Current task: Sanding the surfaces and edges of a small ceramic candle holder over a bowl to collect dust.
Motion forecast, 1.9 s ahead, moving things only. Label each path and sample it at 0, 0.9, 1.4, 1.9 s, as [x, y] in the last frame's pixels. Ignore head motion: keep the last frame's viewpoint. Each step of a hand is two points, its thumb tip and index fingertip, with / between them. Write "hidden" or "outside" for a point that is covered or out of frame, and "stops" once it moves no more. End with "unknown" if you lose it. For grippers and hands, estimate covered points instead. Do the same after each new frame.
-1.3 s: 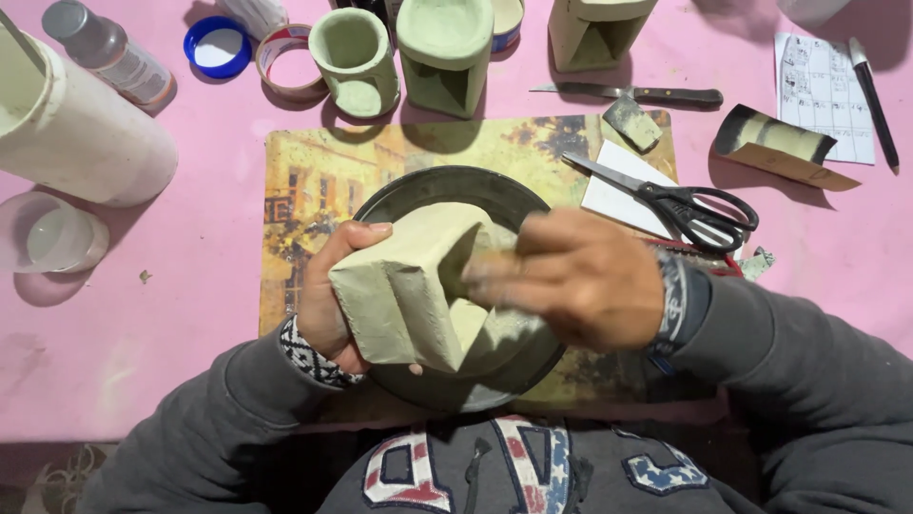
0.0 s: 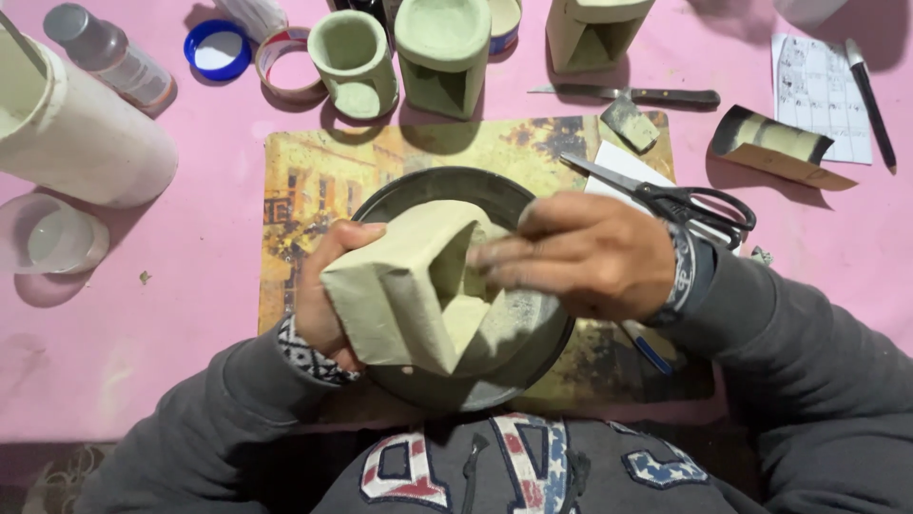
pale green boxy ceramic candle holder: [408, 290] [426, 304] stops
small piece of sandpaper: [479, 257] [486, 277] stops
left hand: [366, 225]/[431, 234] [392, 243]/[457, 253] stops

